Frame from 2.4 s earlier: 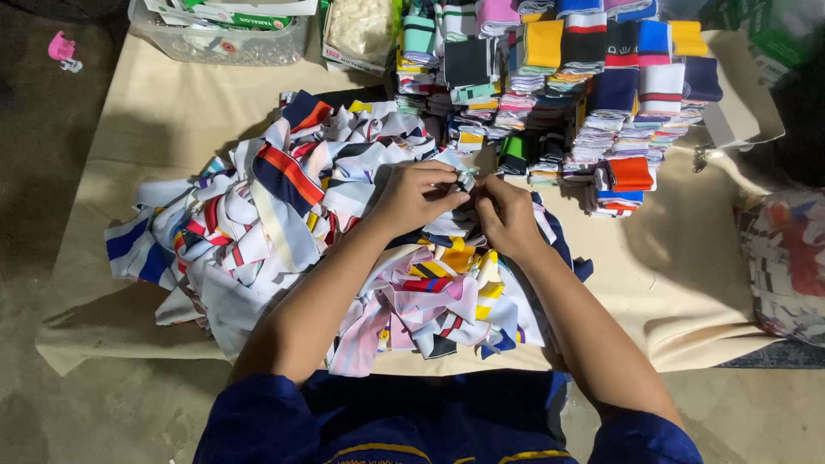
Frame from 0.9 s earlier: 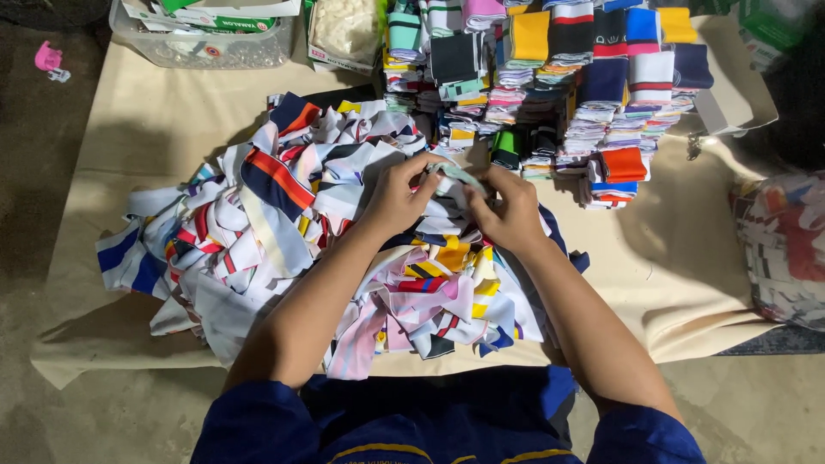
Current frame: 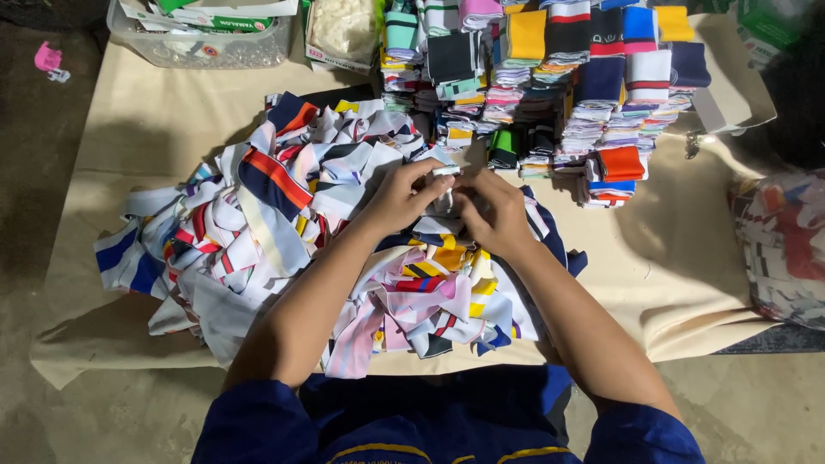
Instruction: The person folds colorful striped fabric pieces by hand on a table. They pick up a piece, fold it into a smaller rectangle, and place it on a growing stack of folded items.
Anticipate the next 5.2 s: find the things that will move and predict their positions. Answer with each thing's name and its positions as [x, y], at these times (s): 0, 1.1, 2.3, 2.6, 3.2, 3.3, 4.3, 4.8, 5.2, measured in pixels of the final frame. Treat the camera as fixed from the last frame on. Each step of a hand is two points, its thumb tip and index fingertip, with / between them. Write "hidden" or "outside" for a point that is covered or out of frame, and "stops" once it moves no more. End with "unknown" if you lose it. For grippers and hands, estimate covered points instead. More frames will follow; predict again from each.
white and mint fabric strip with dark stripe: [446, 184] [452, 186] [449, 184] [449, 181] [445, 182] [442, 181] [509, 141] stops
left hand: [450, 173]/[452, 185] [445, 188]/[453, 188] [440, 166]/[449, 163] [441, 168]/[444, 172] stops
right hand: [455, 193]/[450, 184] [461, 194]/[464, 187] [436, 192]/[437, 184] [429, 198]/[434, 191] [438, 193]/[439, 203] [437, 194]/[435, 204] [507, 148]/[500, 168] [507, 149]/[498, 169] [503, 147]/[501, 187]

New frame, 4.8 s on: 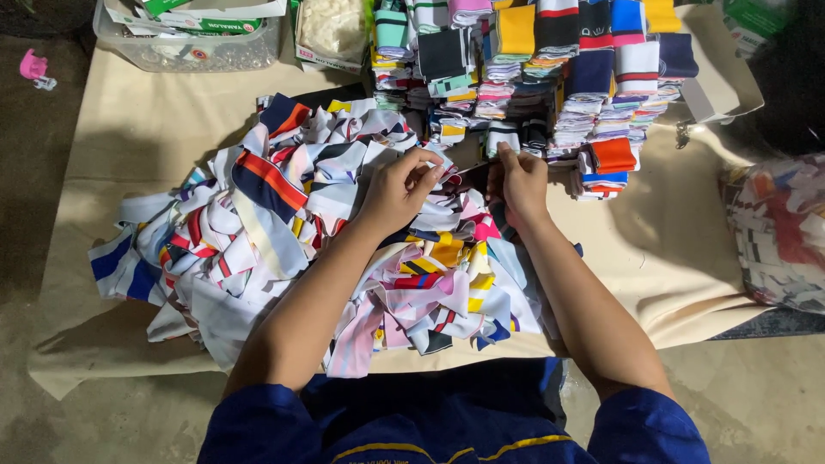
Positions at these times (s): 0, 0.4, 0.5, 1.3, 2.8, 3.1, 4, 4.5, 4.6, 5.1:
navy, red and pale blue fabric strip: [268, 184] [268, 184] [268, 184] [268, 184] [268, 184] [268, 184] [285, 188] [305, 167] [386, 160] [485, 179]
white fabric strip with thin purple stripe: [223, 313] [223, 313] [223, 313] [223, 313] [272, 323] [303, 285] [334, 308] [334, 308] [334, 308] hidden
left hand: [437, 166]/[439, 166] [438, 166]/[439, 168] [438, 168]/[440, 168] [439, 171]/[441, 178] [293, 290]/[280, 281] [408, 272]/[394, 273] [271, 195]/[267, 192] [304, 166]/[308, 151] [377, 152]/[393, 147] [459, 210]/[443, 225]
right hand: [501, 143]/[493, 163] [498, 141]/[496, 181] [483, 154]/[483, 180] [449, 187]/[452, 181] [454, 184]/[458, 196] [453, 186]/[459, 197] [453, 185]/[457, 195] [453, 185]/[455, 192] [451, 188]/[458, 170] [475, 179]/[488, 154]

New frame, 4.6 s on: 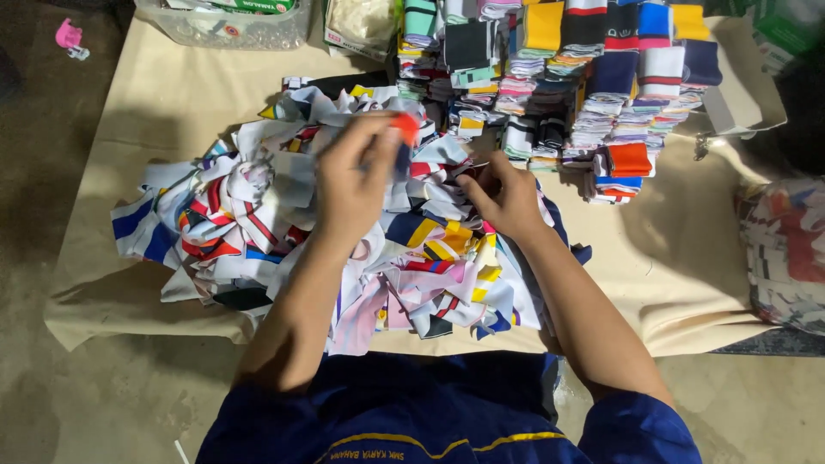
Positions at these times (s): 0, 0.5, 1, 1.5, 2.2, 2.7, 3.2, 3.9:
navy, red and pale blue fabric strip: [401, 139] [497, 172] [442, 178] [444, 154] [431, 162] [446, 159] [448, 160] [457, 168]
left hand: [393, 130]/[409, 127] [469, 199]/[451, 213] [420, 122]/[446, 124] [448, 149]/[463, 120] [425, 138]/[444, 113] [476, 167]/[463, 114] [435, 147]/[442, 145] [470, 181]/[463, 178]
right hand: [462, 178]/[471, 161] [486, 171]/[502, 148] [453, 205]/[455, 199] [507, 171]/[501, 142] [451, 191]/[457, 183] [481, 179]/[474, 169] [483, 178]/[487, 176] [467, 187]/[478, 175]

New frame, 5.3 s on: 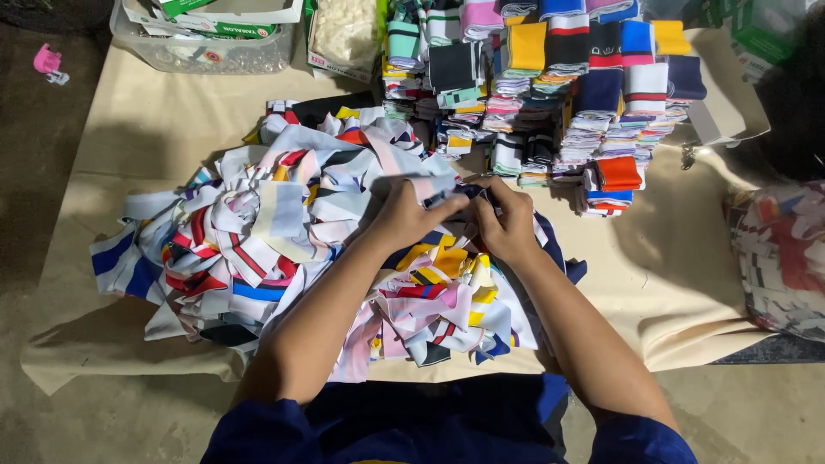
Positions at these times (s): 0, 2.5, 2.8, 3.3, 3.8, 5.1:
navy, red and pale blue fabric strip: [441, 188] [416, 171] [419, 169] [436, 183] [431, 177] [417, 165]
left hand: [468, 198]/[436, 209] [431, 173]/[434, 173] [439, 172]/[438, 167] [453, 188]/[451, 187] [439, 181]/[447, 158] [388, 152]/[381, 135]

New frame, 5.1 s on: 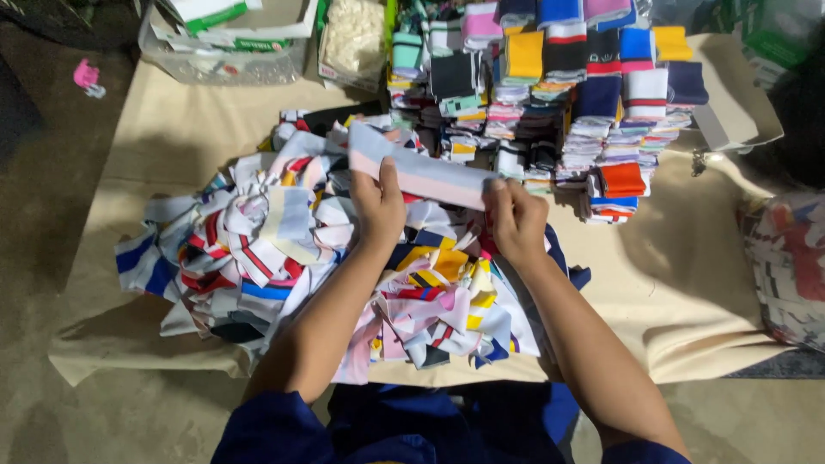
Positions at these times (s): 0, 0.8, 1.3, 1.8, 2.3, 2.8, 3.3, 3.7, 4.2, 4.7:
navy, red and pale blue fabric strip: [419, 173] [410, 172] [434, 178] [429, 185] [452, 199] [403, 190] [435, 191] stops
left hand: [390, 160]/[384, 144] [421, 164]/[416, 154] [458, 195]/[465, 191] [438, 184]/[439, 191] [469, 203]/[472, 203] [403, 174]/[400, 180] [441, 194]/[432, 205] [448, 198]/[445, 193] [427, 181]/[427, 186] [424, 163]/[411, 204]
right hand: [499, 181]/[489, 206] [451, 217]/[458, 228] [475, 204]/[472, 177] [452, 213]/[456, 221] [466, 206]/[465, 218] [454, 209]/[455, 209] [467, 199]/[463, 206] [463, 208]/[463, 212] [456, 236]/[463, 236] [452, 218]/[457, 200]

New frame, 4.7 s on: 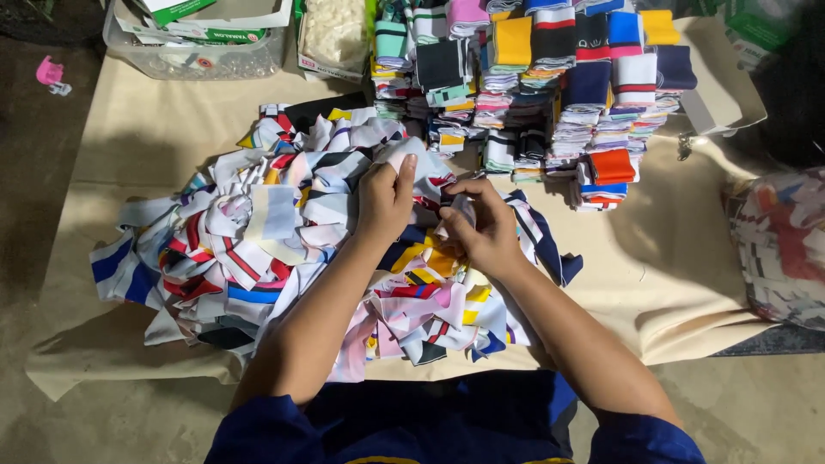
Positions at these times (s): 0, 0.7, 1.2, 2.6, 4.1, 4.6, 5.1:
navy, red and pale blue fabric strip: [425, 184] [430, 193] [424, 180] [441, 185] stops
left hand: [415, 155]/[403, 197] [419, 177]/[420, 179] [408, 166]/[419, 160] [443, 185]/[443, 192] [442, 185]/[441, 181] [442, 192]/[444, 189] [445, 193]/[444, 179]
right hand: [446, 209]/[451, 191] [453, 219]/[435, 194] [442, 197]/[433, 192] [455, 184]/[437, 210] [455, 191]/[465, 199] [448, 204]/[448, 212] [455, 203]/[451, 207]

